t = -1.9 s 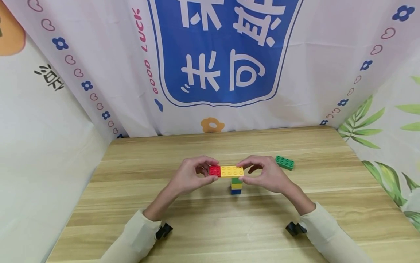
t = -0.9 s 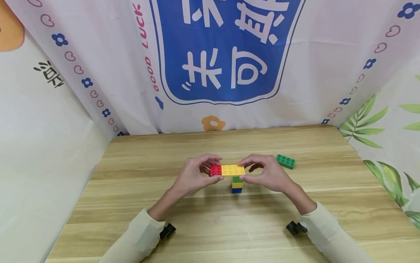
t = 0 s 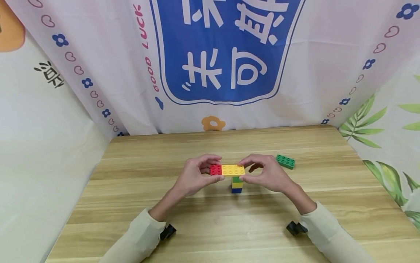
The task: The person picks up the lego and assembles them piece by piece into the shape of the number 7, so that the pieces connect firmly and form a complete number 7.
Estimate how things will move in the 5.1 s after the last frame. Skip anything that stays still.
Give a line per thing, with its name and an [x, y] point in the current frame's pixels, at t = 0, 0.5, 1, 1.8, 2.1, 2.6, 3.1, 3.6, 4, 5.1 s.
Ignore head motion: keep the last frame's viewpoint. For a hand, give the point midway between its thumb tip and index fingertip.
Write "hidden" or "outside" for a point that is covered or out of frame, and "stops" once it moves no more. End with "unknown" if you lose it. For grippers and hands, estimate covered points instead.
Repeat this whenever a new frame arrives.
long green lego brick: [285, 161] [285, 161] [285, 161] [285, 161] [285, 161] [285, 161] [284, 162] [285, 162] [283, 162] [272, 157]
right hand: [233, 173] [234, 172] [253, 163] [274, 160] [277, 160] [279, 161] [278, 162] [278, 162] [278, 162] [269, 157]

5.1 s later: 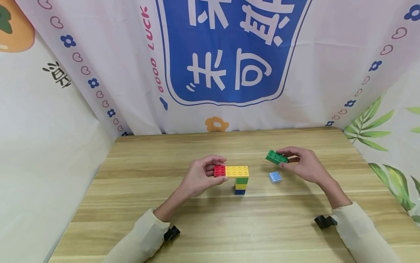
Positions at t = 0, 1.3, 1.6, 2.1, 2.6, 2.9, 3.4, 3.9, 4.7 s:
multicolored lego assembly with red and yellow crossbar: [237, 175] [237, 175] [237, 175] [237, 176] [238, 179] [239, 180] [239, 182] [240, 185] [239, 178]
long green lego brick: [277, 158] [259, 155] [252, 156] [238, 159] [229, 165] [228, 166] stops
right hand: [273, 158] [254, 156] [248, 157] [234, 161] [225, 166] [223, 168] [222, 169] [222, 170] [226, 174]

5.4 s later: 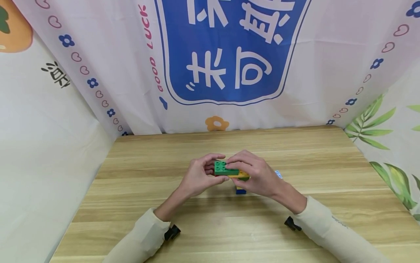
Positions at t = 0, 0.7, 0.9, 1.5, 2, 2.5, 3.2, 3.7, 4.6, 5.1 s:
right hand: [223, 173] [223, 172] [223, 173] [222, 173] [222, 173] [225, 174] [244, 168] [260, 167] [266, 174] [267, 177]

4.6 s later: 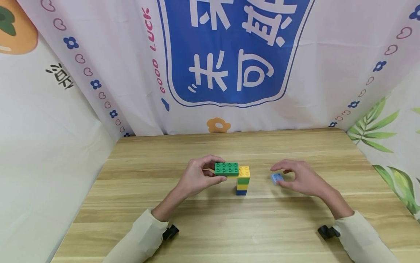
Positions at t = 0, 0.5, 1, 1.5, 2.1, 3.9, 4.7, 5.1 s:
small light blue lego brick: [278, 178] [278, 179] [278, 179] [276, 178] [269, 170] [249, 169] stops
right hand: [268, 176] [268, 179] [269, 179] [269, 178] [261, 168] [240, 170] stops

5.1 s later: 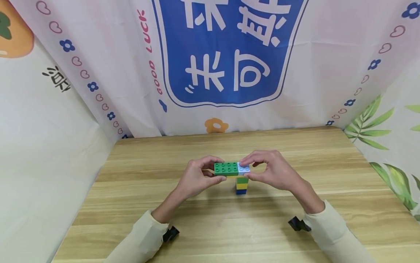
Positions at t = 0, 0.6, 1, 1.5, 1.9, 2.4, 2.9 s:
right hand: [237, 171] [238, 171] [239, 169] [239, 166] [238, 163] [236, 162] [234, 166]

